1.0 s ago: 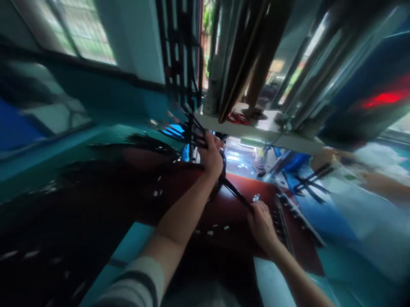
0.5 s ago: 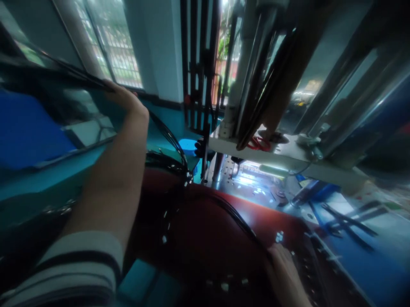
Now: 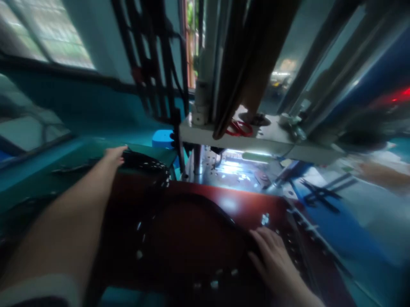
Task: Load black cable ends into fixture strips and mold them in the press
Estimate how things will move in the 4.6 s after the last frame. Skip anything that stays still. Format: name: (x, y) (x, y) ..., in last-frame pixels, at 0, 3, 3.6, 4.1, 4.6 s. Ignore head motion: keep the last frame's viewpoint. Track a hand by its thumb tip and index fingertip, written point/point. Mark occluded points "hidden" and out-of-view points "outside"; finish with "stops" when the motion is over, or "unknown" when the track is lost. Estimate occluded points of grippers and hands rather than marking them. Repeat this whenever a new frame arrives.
dark metal fixture strip: (300, 247) hidden hidden (236, 169) (235, 168)
right hand: (255, 248)/(252, 234) (250, 170)/(245, 169) (246, 168)/(240, 165) unknown

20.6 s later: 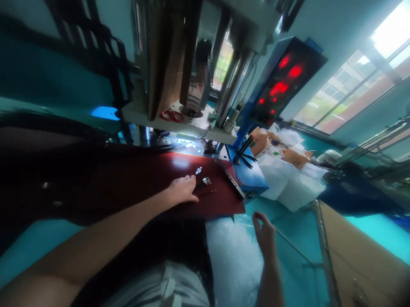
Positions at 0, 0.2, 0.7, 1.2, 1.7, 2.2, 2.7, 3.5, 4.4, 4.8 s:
black cable bundle with metal plugs: (194, 182) (197, 183) (188, 172) (155, 146) (164, 141) (163, 141) (162, 146) (157, 149) (200, 153) (208, 162)
left hand: (197, 199)/(193, 182) (194, 191)/(194, 187) (188, 184)/(186, 170) (147, 161)/(151, 166) (144, 150)/(153, 151) (146, 150)/(153, 156) (143, 150)/(152, 157) (131, 146)/(143, 151) (205, 150)/(206, 155) (211, 155)/(209, 167)
right hand: (254, 216)/(253, 214) (236, 211)/(234, 207) (184, 164)/(183, 159) (144, 105)/(142, 86) (151, 110)/(150, 93) (148, 103)/(160, 97) (149, 93)/(157, 96) (152, 123)/(159, 108) (202, 133)/(199, 125) (216, 149)/(212, 145)

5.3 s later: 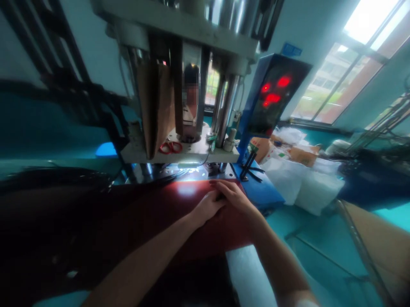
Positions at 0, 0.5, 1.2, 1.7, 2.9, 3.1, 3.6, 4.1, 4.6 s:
black cable bundle with metal plugs: (218, 196) (207, 202) (205, 210) (205, 212) (203, 211) (203, 211) (207, 212) (208, 215) (205, 210)
dark metal fixture strip: hidden (238, 198) (234, 203) (214, 199) (218, 198) stops
right hand: (217, 183)/(209, 183) (235, 206)/(231, 194) (237, 220)/(238, 221) (221, 209)/(211, 215) (223, 216)/(217, 214) (222, 216)/(218, 214) (225, 217)/(217, 216) (220, 213)/(214, 217) (223, 213)/(217, 215)

